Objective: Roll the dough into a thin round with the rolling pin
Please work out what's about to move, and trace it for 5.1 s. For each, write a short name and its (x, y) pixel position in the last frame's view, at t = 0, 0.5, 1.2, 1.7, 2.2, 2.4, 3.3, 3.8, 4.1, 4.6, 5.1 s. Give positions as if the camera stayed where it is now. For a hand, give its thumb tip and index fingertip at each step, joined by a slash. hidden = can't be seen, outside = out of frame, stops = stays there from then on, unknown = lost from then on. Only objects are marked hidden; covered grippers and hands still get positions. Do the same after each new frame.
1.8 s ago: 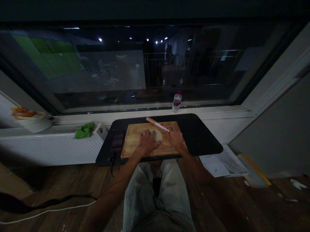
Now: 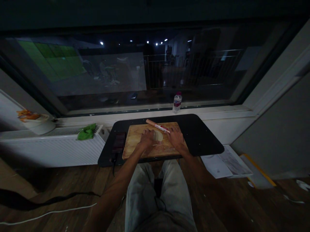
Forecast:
left hand: (161, 143)/(154, 134) (159, 144)/(152, 133) (157, 142)/(149, 132) (157, 141)/(149, 134) (155, 140)/(146, 135) (155, 141)/(147, 135) (144, 138)/(146, 132) (144, 140)/(148, 133) (144, 140)/(149, 133) (146, 138)/(147, 133) (147, 138)/(149, 134)

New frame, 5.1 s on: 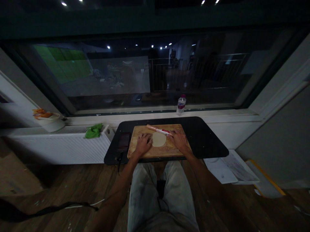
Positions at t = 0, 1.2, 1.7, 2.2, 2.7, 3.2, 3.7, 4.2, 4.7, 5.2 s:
left hand: (151, 139)/(153, 135) (151, 138)/(152, 136) (152, 139)/(152, 135) (158, 144)/(159, 137) (158, 144)/(159, 138) (159, 146)/(163, 142) (160, 145)/(163, 142) (160, 142)/(163, 142) (160, 145)/(162, 141) (161, 146)/(162, 141)

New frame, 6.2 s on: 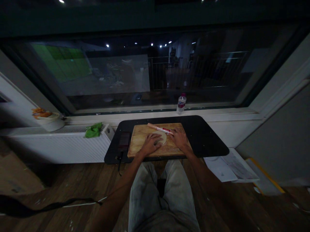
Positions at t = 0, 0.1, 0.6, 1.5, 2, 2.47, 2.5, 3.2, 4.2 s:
left hand: (160, 143)/(163, 140) (160, 144)/(163, 139) (161, 144)/(164, 137) (160, 145)/(160, 134) (162, 147)/(161, 132) (162, 146)/(160, 133) (162, 146)/(160, 133) (161, 144)/(161, 137) (159, 145)/(163, 146)
right hand: (169, 134)/(169, 131) (169, 133)/(170, 131) (169, 134)/(169, 131) (169, 133)/(169, 131) (169, 134)/(168, 131) (169, 134)/(168, 132) (170, 134)/(168, 132) (163, 145)/(163, 132) (165, 145)/(162, 132)

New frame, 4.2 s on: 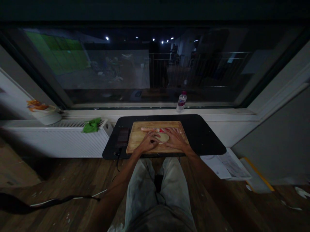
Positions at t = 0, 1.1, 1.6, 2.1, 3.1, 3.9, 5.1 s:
left hand: (158, 142)/(161, 144) (158, 144)/(163, 144) (159, 145)/(163, 145) (161, 142)/(163, 137) stops
right hand: (163, 143)/(161, 129) (166, 140)/(162, 129) (167, 138)/(162, 129) (163, 141)/(162, 129) (164, 141)/(162, 129) (163, 143)/(161, 128) (168, 135)/(163, 127)

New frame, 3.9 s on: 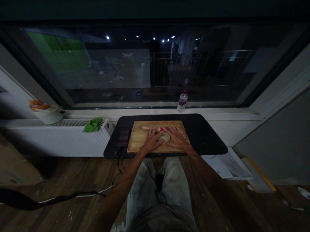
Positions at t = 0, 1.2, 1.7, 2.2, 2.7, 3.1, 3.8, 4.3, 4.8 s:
wooden rolling pin with red and white label: (157, 129) (157, 129) (159, 132) (159, 133) (160, 135) (160, 137) (160, 138) (160, 134) (160, 131)
left hand: (163, 140)/(164, 135) (164, 139)/(163, 134) (154, 127)/(156, 125) unknown
right hand: (164, 142)/(162, 128) (169, 135)/(164, 126) (169, 130)/(165, 128) (169, 128)/(168, 120) (170, 131)/(171, 128) (171, 134)/(172, 130) (171, 137)/(173, 130) (170, 127)/(172, 122) (169, 122)/(171, 117)

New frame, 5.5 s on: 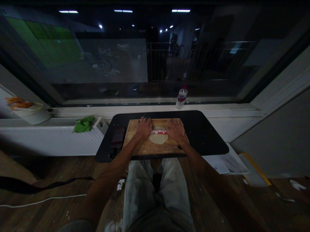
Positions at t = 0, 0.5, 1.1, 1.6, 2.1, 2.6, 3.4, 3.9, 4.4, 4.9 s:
left hand: (150, 123)/(150, 119) (151, 128)/(151, 127) (151, 126)/(150, 124) (151, 120)/(151, 118) (151, 114)/(151, 114) (151, 113)/(151, 114) (151, 120)/(150, 119) (152, 126)/(152, 124) (153, 127)/(152, 125) (154, 123)/(153, 119)
right hand: (167, 126)/(168, 119) (167, 129)/(169, 124) (168, 127)/(169, 122) (166, 121)/(169, 118) (167, 114)/(168, 115) (166, 114)/(168, 114) (164, 117)/(165, 115) (169, 126)/(168, 119) (170, 130)/(173, 122) (169, 125)/(169, 118)

